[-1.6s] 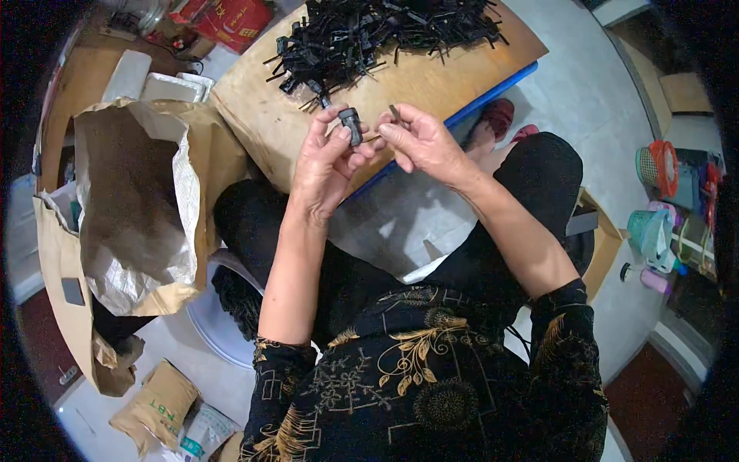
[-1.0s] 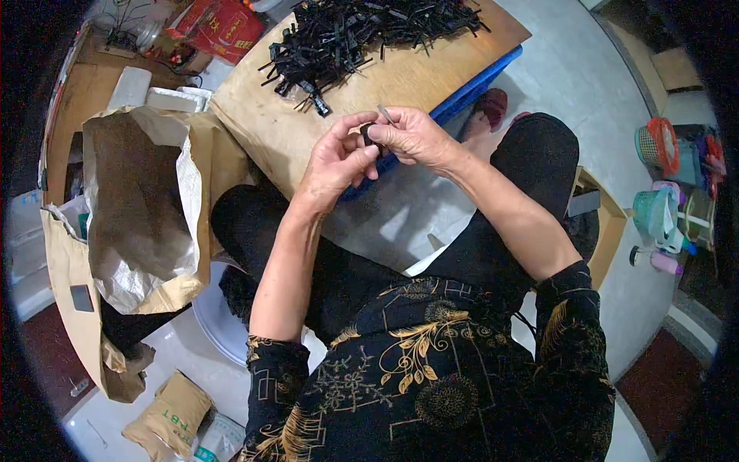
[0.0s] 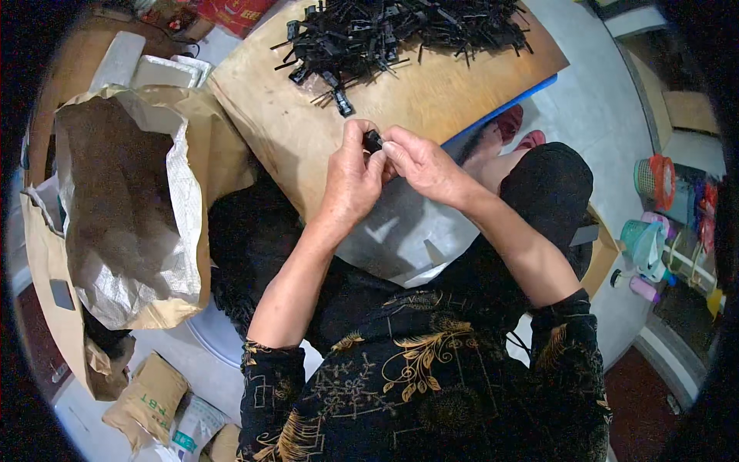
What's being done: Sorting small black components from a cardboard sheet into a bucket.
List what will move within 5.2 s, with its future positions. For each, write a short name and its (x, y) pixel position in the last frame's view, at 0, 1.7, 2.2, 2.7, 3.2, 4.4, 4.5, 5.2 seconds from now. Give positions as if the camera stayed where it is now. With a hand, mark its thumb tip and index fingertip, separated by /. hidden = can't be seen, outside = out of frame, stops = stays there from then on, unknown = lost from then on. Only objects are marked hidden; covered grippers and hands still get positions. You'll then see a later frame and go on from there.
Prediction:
black plastic component: (372, 141) (357, 162) (329, 142) (347, 178) (358, 194) hidden hidden (373, 196)
black plastic component: (343, 104) (381, 134) (374, 126) (379, 149) (381, 162) (373, 134) (372, 134) (414, 173)
thin metal trimming blade: hidden hidden hidden hidden (408, 143) hidden hidden (415, 122)
left hand: (384, 151)/(375, 133) (357, 112)/(379, 126) (323, 95)/(330, 93) (365, 137)/(388, 134) (389, 161)/(388, 134) (384, 135)/(370, 115) (383, 135)/(370, 115) (396, 146)/(406, 123)
right hand: (388, 146)/(389, 153) (399, 133)/(391, 117) (390, 128)/(386, 114) (400, 139)/(374, 122) (407, 152)/(396, 127) (384, 129)/(388, 138) (382, 128)/(384, 138) (406, 134)/(391, 125)

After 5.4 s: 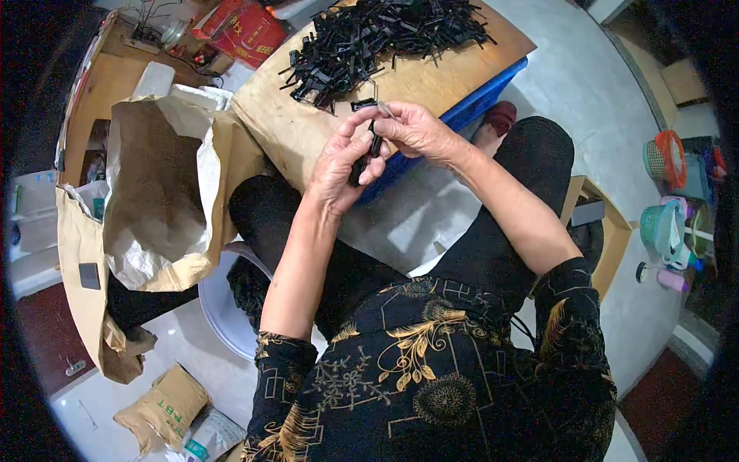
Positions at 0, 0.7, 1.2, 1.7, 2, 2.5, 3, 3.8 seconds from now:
black plastic component: (357, 171) hidden hidden (295, 177) hidden hidden hidden hidden
black plastic component: (374, 141) (361, 125) (353, 125) (298, 170) hidden hidden hidden hidden
black plastic component: (363, 104) (363, 104) (363, 104) (369, 104) (361, 104) (343, 135) (361, 134) (355, 138)
thin metal trimming blade: (385, 111) hidden hidden hidden hidden (356, 123) (370, 121) (361, 137)
left hand: (371, 132)/(380, 114) (363, 134)/(360, 116) (355, 134)/(352, 117) (297, 187)/(292, 163) (240, 292)/(232, 276) (367, 171)/(324, 128) (376, 145)/(358, 117) (368, 146)/(362, 131)
right hand: (374, 124)/(362, 123) (371, 123)/(360, 125) (359, 125)/(349, 124) (362, 115)/(361, 103) (368, 110)/(370, 95) (346, 136)/(353, 142) (366, 121)/(364, 129) (365, 138)/(370, 145)

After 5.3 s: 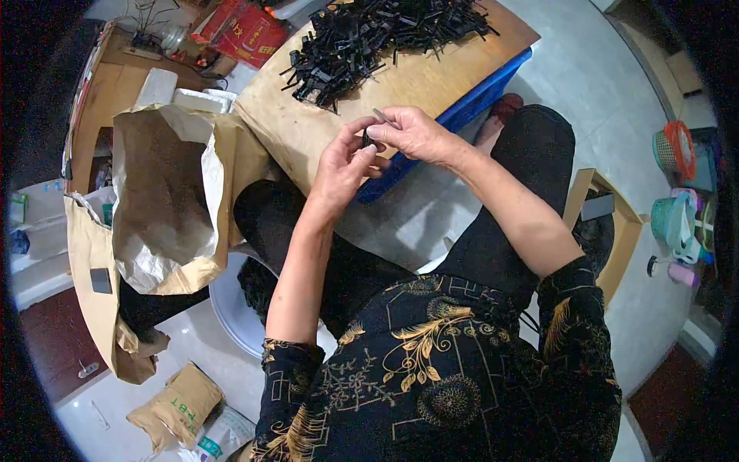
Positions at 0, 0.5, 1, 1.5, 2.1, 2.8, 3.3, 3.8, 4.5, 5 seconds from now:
black plastic component: (367, 137) (358, 127) (351, 131) (351, 153) (354, 161) (361, 182) hidden hidden (352, 175) hidden
black plastic component: hidden hidden hidden hidden (351, 92) (374, 141) (369, 139) (363, 138) (359, 136) (374, 135)
left hand: (374, 146)/(375, 121) (362, 138)/(358, 117) (353, 139)/(349, 120) (339, 133)/(342, 131) (338, 124)/(354, 121) (363, 138)/(375, 126) (382, 146)/(371, 127) (373, 141)/(360, 127) (353, 132)/(357, 113) (375, 140)/(377, 118)
right hand: (367, 127)/(364, 132) (365, 131)/(357, 131) (355, 131)/(350, 135) (352, 98)/(354, 79) (353, 91)/(358, 97) (389, 139)/(373, 127) (378, 139)/(385, 151) (371, 135)/(377, 143) (371, 123)/(366, 121) (373, 122)/(371, 128)

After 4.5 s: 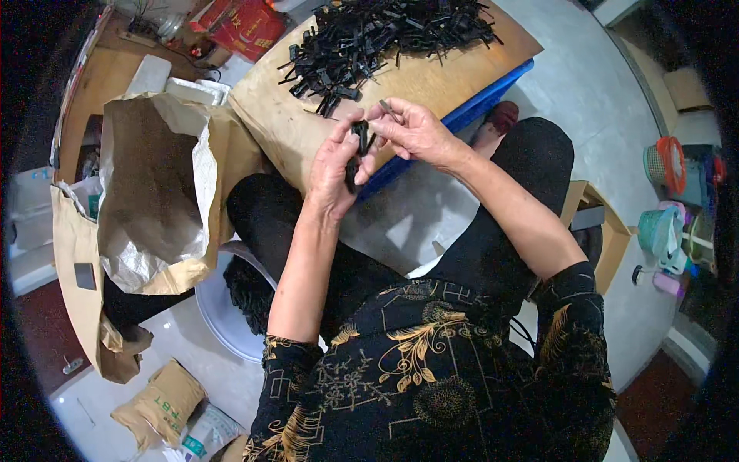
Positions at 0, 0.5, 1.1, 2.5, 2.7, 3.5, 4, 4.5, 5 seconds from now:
black plastic component: (360, 136) (376, 137) (358, 128) (224, 274) hidden hidden hidden hidden hidden
black plastic component: hidden hidden hidden hidden (351, 90) (370, 159) (364, 131) (359, 131) (337, 127)
thin metal trimming blade: (387, 109) (391, 115) hidden (355, 84) (354, 80) hidden hidden hidden (363, 122)
left hand: (355, 132)/(360, 113) (377, 141)/(380, 120) (360, 140)/(355, 120) (239, 284)/(233, 276) (283, 229)/(282, 212) (355, 145)/(377, 146) (367, 141)/(365, 122) (363, 142)/(360, 125) (342, 135)/(334, 115)
right hand: (374, 124)/(369, 122) (377, 123)/(373, 129) (364, 132)/(354, 135) (346, 91)/(353, 91) (347, 93)/(353, 100) (394, 155)/(369, 141) (372, 127)/(364, 126) (363, 132)/(356, 126) (363, 125)/(362, 121)

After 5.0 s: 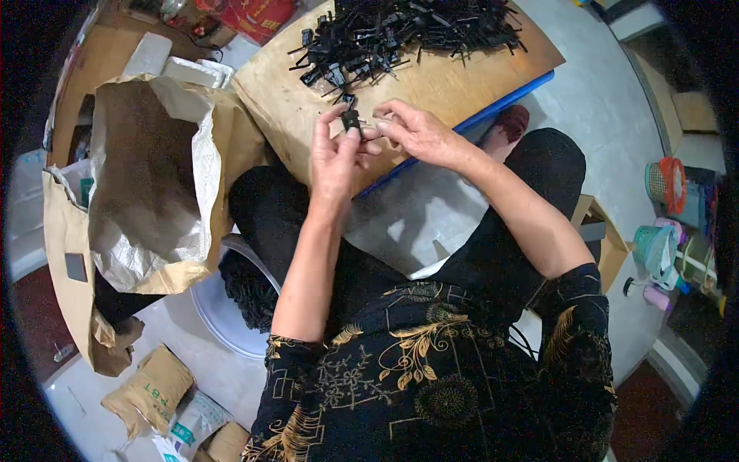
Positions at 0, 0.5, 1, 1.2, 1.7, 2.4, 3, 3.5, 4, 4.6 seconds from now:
black plastic component: (351, 122) (367, 130) (384, 136) (377, 135) (357, 139) (333, 162) (361, 185) (369, 156) (373, 161) hidden
black plastic component: (345, 100) (345, 100) (345, 100) (345, 100) (345, 100) (350, 112) (384, 157) (381, 144) (376, 148) (362, 140)
thin metal trimming blade: (379, 119) (410, 104) (398, 115) hidden hidden hidden hidden (398, 139) hidden hidden
left hand: (356, 132)/(349, 109) (362, 135)/(360, 110) (395, 147)/(387, 116) (389, 144)/(380, 118) (370, 144)/(361, 131) (317, 137)/(325, 143) (374, 148)/(390, 155) (396, 150)/(380, 131) (396, 156)/(382, 138) (379, 145)/(364, 129)
right hand: (380, 122)/(377, 118) (391, 123)/(385, 122) (388, 126)/(390, 139) (382, 127)/(385, 142) (369, 140)/(374, 151) (364, 109)/(348, 99) (399, 154)/(371, 138) (405, 139)/(402, 142) (387, 148)/(391, 153) (375, 140)/(376, 141)

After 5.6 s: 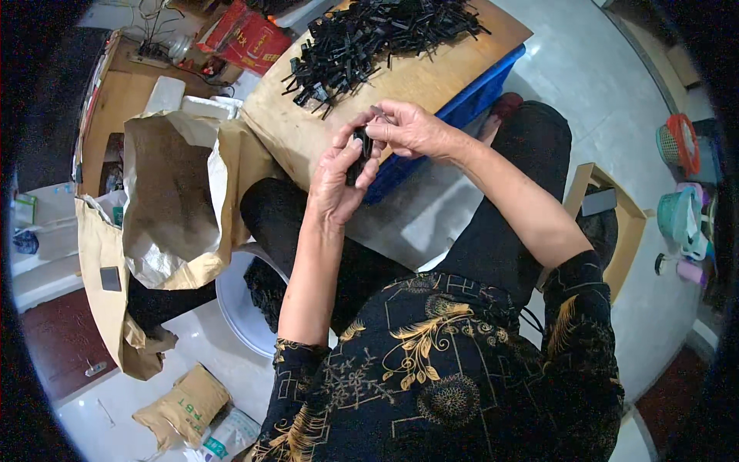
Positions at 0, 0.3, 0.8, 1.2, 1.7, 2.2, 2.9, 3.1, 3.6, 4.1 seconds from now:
black plastic component: (353, 172) (349, 167) (344, 160) (344, 162) (330, 163) hidden hidden hidden hidden hidden
black plastic component: (363, 142) (370, 139) (354, 136) (348, 136) (329, 140) hidden hidden hidden hidden hidden
black plastic component: hidden hidden hidden hidden hidden (343, 81) (351, 128) (358, 127) (360, 126) (359, 133)
left hand: (355, 134)/(354, 116) (375, 146)/(374, 123) (361, 146)/(354, 127) (357, 147)/(350, 132) (335, 153)/(330, 136) (253, 291)/(243, 280) (335, 136)/(345, 121) (346, 130)/(352, 119) (365, 136)/(358, 119) (362, 138)/(357, 122)
right hand: (369, 125)/(364, 128) (368, 131)/(361, 133) (362, 136)/(357, 143) (353, 137)/(348, 141) (341, 140)/(341, 146) (350, 94)/(352, 88) (377, 146)/(359, 132) (382, 147)/(369, 132) (365, 125)/(361, 123) (364, 129)/(360, 125)

